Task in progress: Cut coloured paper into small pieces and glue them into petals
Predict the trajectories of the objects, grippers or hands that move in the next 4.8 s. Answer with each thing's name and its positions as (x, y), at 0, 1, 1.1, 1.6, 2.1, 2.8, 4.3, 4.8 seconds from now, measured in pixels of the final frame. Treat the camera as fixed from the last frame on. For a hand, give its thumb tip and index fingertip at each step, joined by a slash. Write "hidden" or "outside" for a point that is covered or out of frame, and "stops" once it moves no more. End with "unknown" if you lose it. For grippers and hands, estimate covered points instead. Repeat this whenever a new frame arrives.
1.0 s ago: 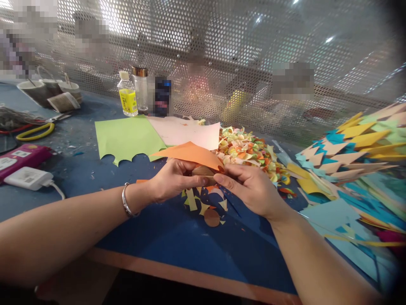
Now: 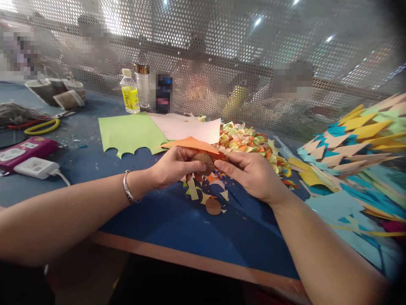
orange paper sheet: (193, 146) (192, 150) (186, 154) stops
small scissors: (223, 159) hidden hidden (224, 159) (223, 159) (219, 160) (223, 151) (221, 158)
larger cardboard circle template: (202, 162) (217, 205) (211, 174) (201, 164) (204, 167) (202, 170) (202, 162) (204, 164)
left hand: (210, 168)/(213, 171) (224, 209)/(234, 214) (216, 181)/(225, 186) (210, 172)/(211, 173) (210, 170)/(213, 176) (213, 175)/(211, 180) (210, 163)/(209, 170) (212, 167)/(209, 174)
right hand: (217, 164)/(221, 175) (209, 170)/(218, 178) (204, 184)/(217, 188) (213, 168)/(216, 168) (212, 166)/(212, 166) (210, 168)/(212, 168) (219, 157)/(218, 159) (213, 164)/(220, 174)

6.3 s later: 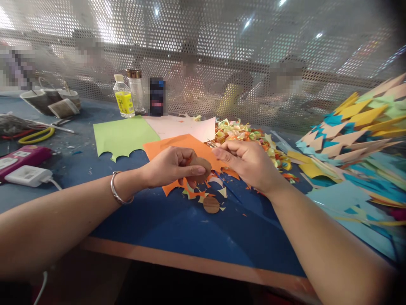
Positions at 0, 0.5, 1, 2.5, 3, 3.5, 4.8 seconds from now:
orange paper sheet: (179, 152) (179, 152) (182, 161) (170, 119) (172, 132) stops
small scissors: (218, 148) (218, 153) (216, 155) (201, 186) (201, 190) (205, 177) (212, 171)
larger cardboard circle template: (199, 170) (192, 197) stops
left hand: (208, 171)/(197, 175) (187, 154)/(178, 162) (174, 155)/(160, 138) (144, 123)/(143, 121) (154, 125)/(153, 122) (149, 139)/(140, 132) unknown
right hand: (212, 153)/(227, 165) (209, 156)/(224, 166) (206, 160)/(223, 167) (194, 192)/(210, 191) (194, 198)/(210, 196) (196, 185)/(215, 185) (201, 177)/(218, 178)

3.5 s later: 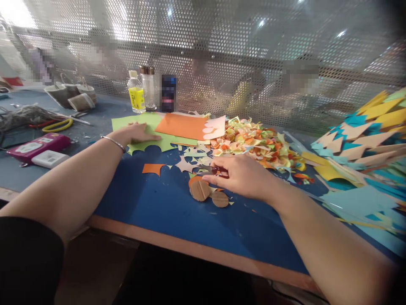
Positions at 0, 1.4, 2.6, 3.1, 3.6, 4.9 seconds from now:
green paper sheet: (143, 133) (143, 133) (150, 126) (148, 114) (187, 60) (216, 104)
small scissors: (214, 170) (221, 164) (221, 163) (224, 159) (246, 131) (268, 119)
right hand: (205, 177)/(224, 178) (210, 170)/(227, 171) (210, 168)/(225, 170) (211, 164)/(229, 166) (232, 136)/(242, 144) (252, 123)/(255, 136)

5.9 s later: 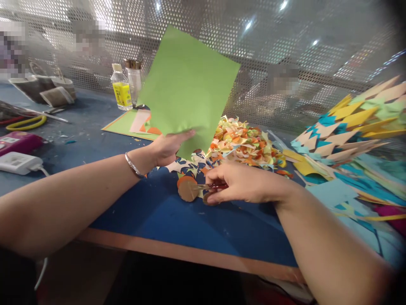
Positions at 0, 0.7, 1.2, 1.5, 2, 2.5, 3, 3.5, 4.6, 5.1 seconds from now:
green paper sheet: (187, 91) (197, 122) (202, 139) (200, 137) (191, 134) (185, 135) (181, 133) (183, 132) (183, 131) (183, 129)
small scissors: (211, 187) (224, 154) (218, 153) (220, 148) (227, 137) (223, 139) (220, 143) (220, 144) stops
smaller cardboard circle template: (209, 197) (210, 160) (207, 159) (206, 157) (208, 148) (206, 143) (204, 137) (209, 140) stops
left hand: (199, 132)/(199, 133) (211, 148)/(216, 150) (214, 160)/(215, 159) (214, 161)/(215, 155) (212, 149)/(214, 143) (206, 144)/(205, 142) (205, 140)/(203, 139) (210, 142)/(204, 144) (208, 141)/(204, 144) (207, 142)/(201, 147)
right hand: (207, 202)/(219, 196) (212, 161)/(220, 161) (212, 162)/(219, 162) (210, 158)/(218, 157) (214, 145)/(219, 148) (225, 130)/(224, 148) (217, 135)/(221, 153) (218, 134)/(220, 154) (219, 138)/(223, 157) (217, 139)/(223, 158)

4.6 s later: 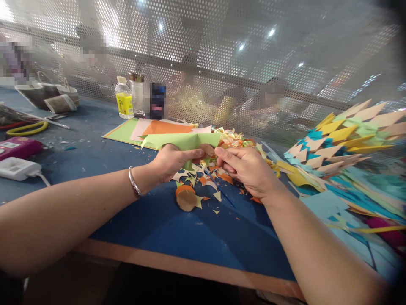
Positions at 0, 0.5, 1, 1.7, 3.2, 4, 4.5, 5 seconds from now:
green paper sheet: (183, 141) (183, 139) (185, 139) (186, 140) (192, 137) (194, 131) (195, 128) (195, 127)
small scissors: (218, 157) (218, 158) (218, 159) (218, 159) (225, 146) (217, 155) stops
smaller cardboard circle template: (207, 152) (207, 152) (206, 154) (206, 155) (208, 153) (201, 147) stops
left hand: (207, 152)/(202, 154) (206, 153)/(200, 156) (206, 154)/(197, 162) (206, 156)/(198, 163) (203, 146)/(207, 146) (205, 147)/(201, 148) stops
right hand: (217, 149)/(221, 167) (215, 150)/(220, 168) (215, 151)/(220, 169) (214, 152)/(221, 170) (213, 155)/(219, 158) (217, 147)/(212, 164) (217, 146)/(212, 166) (217, 146)/(215, 167)

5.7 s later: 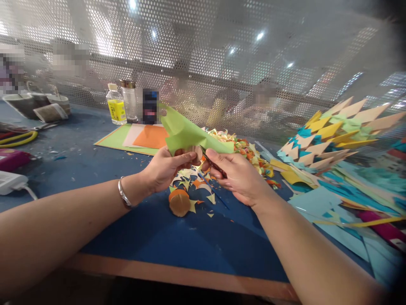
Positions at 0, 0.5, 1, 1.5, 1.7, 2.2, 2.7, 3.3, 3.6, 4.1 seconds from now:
green paper sheet: (187, 135) (184, 138) (185, 138) (184, 138) (185, 138) (188, 134) (196, 129) (198, 142) stops
left hand: (200, 155)/(197, 156) (201, 157)/(200, 157) (200, 157)/(200, 155) (202, 157)/(200, 156) (201, 157)/(200, 156) (197, 156)/(194, 157) (198, 156)/(187, 156) (198, 156)/(196, 156) stops
right hand: (206, 150)/(206, 171) (206, 150)/(208, 171) (207, 150)/(206, 170) (206, 151)/(206, 171) (205, 152)/(208, 172) (206, 152)/(209, 172) (205, 153)/(210, 172) (206, 153)/(211, 173) stops

